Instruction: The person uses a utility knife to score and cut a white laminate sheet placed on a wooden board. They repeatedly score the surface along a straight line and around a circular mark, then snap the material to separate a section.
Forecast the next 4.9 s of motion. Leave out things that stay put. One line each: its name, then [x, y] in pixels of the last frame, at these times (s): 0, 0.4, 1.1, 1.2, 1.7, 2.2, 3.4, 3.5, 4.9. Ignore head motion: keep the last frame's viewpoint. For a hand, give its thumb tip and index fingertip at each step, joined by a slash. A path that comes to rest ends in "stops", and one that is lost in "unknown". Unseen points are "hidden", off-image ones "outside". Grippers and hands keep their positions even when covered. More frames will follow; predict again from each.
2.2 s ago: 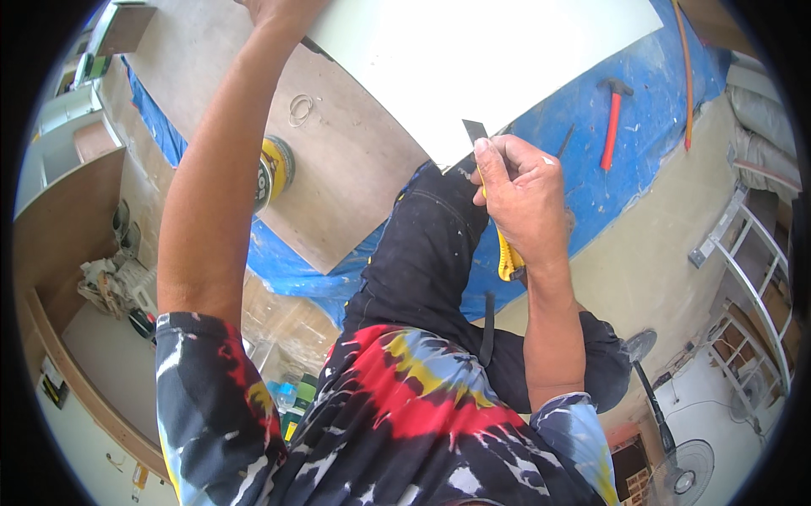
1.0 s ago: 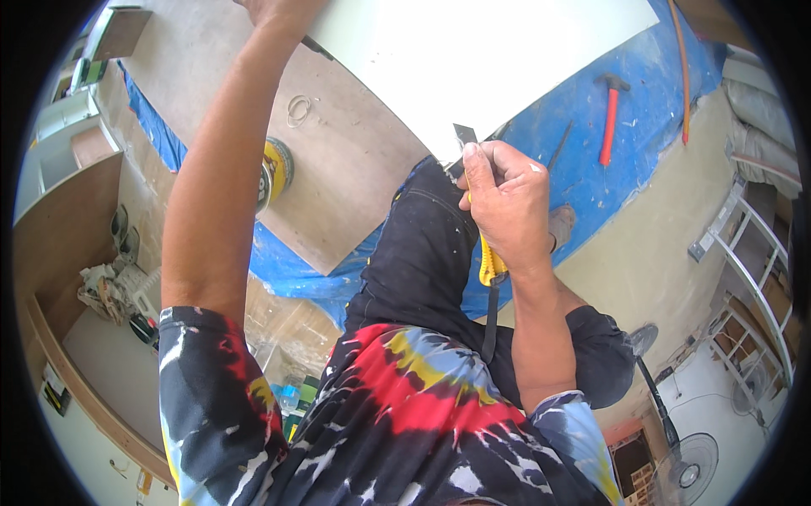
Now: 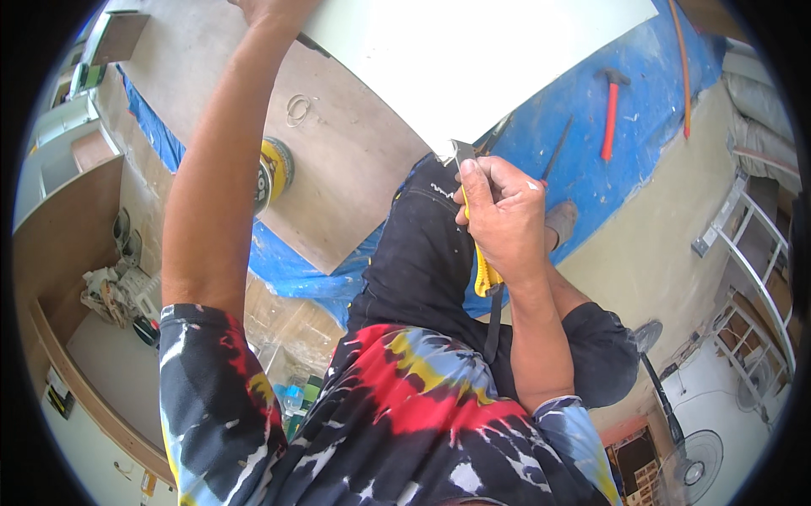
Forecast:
yellow utility knife: [473, 221] [463, 216] [469, 220] [484, 229] [484, 193] stops
metal file with red and black handle: [554, 158] [554, 158] [554, 158] [554, 158] [554, 158] [557, 169] [445, 259] [454, 260] [498, 110]
right hand: [461, 160]/[456, 179] [459, 156]/[456, 176] [467, 173]/[460, 190] [496, 187]/[482, 189] [507, 165]/[513, 161] [527, 179]/[535, 177] [476, 240]/[486, 242] [479, 241]/[489, 243] [490, 157]/[508, 169]

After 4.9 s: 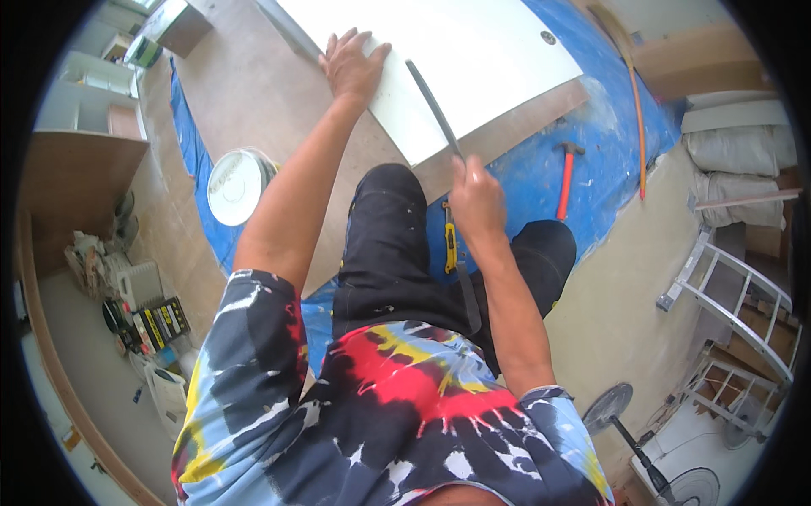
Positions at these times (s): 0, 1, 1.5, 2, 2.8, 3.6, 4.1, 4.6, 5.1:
metal file with red and black handle: [446, 129] [433, 196] [438, 139] [451, 142] [456, 142] [444, 242] [488, 233] [539, 224] [478, 200]
left hand: [390, 47]/[369, 34] [386, 50]/[372, 32] [387, 49]/[374, 34] [384, 49]/[371, 34] [381, 51]/[372, 38] [397, 57]/[382, 36] [441, 267]/[453, 247] [393, 170]/[412, 150] [418, 202]/[421, 183]
right hand: [450, 188]/[464, 199] [453, 206]/[465, 219] [455, 195]/[468, 206] [462, 192]/[472, 205] [467, 192]/[478, 203] [469, 273]/[478, 285] [482, 227]/[482, 234] [488, 226]/[483, 235] [471, 239]/[472, 250]

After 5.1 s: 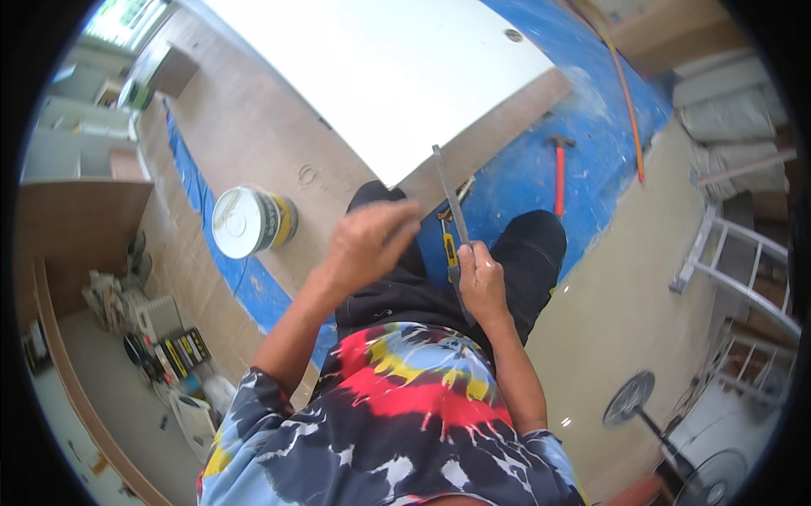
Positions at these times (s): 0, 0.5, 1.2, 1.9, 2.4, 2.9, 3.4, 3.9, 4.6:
metal file with red and black handle: [456, 213] [434, 219] [412, 222] [420, 226] [430, 198] [418, 161] [431, 217] [436, 161] [441, 189]
left hand: [402, 220]/[404, 201] [361, 77]/[333, 61] [358, 78]/[336, 63] [359, 79]/[340, 66] [356, 79]/[337, 65] stops
right hand: [462, 248]/[465, 258] [443, 238]/[456, 247] [430, 248]/[446, 254] [436, 254]/[450, 260] [442, 226]/[457, 237] [434, 210]/[451, 219] [442, 225]/[457, 234] [450, 204]/[460, 211] [453, 197]/[462, 207]

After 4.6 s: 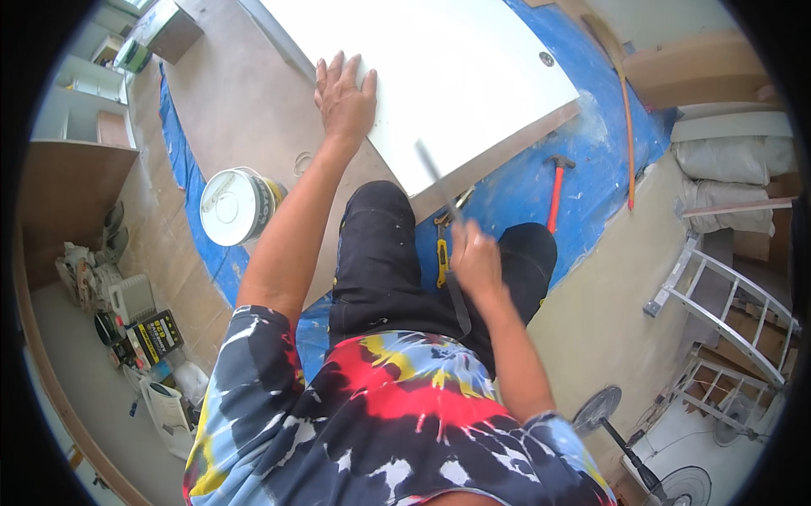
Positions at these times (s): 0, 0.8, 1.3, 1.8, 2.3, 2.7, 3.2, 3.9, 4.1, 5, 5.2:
metal file with red and black handle: [449, 200] [445, 186] [453, 163] [430, 167] [421, 212] [431, 187] [430, 185] [469, 161] [465, 162] [526, 237] [520, 242]
right hand: [460, 210]/[466, 219] [458, 208]/[466, 221] [450, 212]/[460, 225] [437, 216]/[451, 226] [435, 223]/[449, 235] [444, 210]/[455, 221] [441, 215]/[451, 226] [461, 195]/[471, 207] [478, 188]/[482, 203] [533, 226]/[510, 238] [521, 247]/[499, 252]

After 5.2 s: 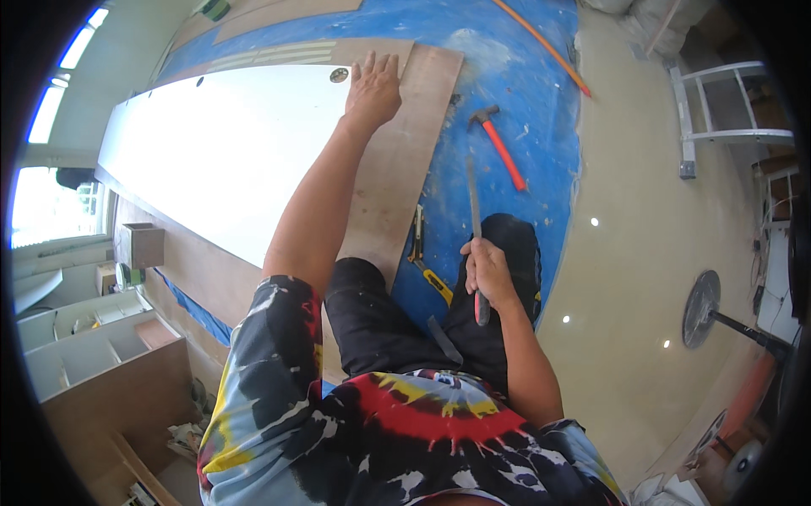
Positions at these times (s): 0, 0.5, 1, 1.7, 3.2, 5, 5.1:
yellow utility knife: [436, 283] [436, 283] [436, 283] [436, 283] [436, 283] [389, 267] [364, 265]
metal file with red and black handle: [476, 233] [400, 182] [404, 147] [385, 160] [565, 319] [461, 251] [461, 251]
left hand: [390, 83]/[391, 54] [328, 270]/[312, 238] [347, 292]/[327, 259] [314, 326]/[302, 309] [335, 184]/[337, 148] [238, 233]/[227, 214] [248, 190]/[233, 173]
right hand: [479, 238]/[466, 256] [417, 206]/[424, 209] [409, 138]/[426, 152] [402, 190]/[423, 196] [563, 327]/[536, 336] [377, 245]/[380, 245] [335, 248]/[349, 239]

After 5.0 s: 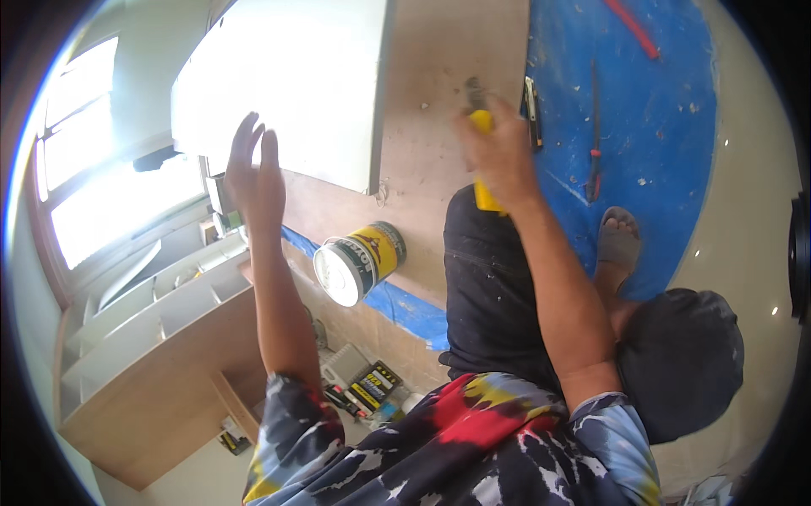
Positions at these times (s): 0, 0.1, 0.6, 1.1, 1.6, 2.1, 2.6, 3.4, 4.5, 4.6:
yellow utility knife: [483, 145] [438, 139] [456, 135] outside outside hidden hidden hidden [578, 206] hidden
left hand: [270, 137]/[258, 120] [282, 88]/[266, 80] [299, 58]/[285, 53] [300, 61]/[284, 57] [299, 61]/[282, 57] [298, 62]/[281, 58] [300, 60]/[283, 56] [302, 58]/[284, 54] [398, 95]/[386, 45] [395, 71]/[387, 20]
right hand: [465, 119]/[473, 120] [393, 124]/[420, 113] [434, 61]/[441, 73] outside outside [404, 10]/[409, 7] outside [387, 107]/[384, 100] [564, 136]/[575, 143] [537, 133]/[553, 136]

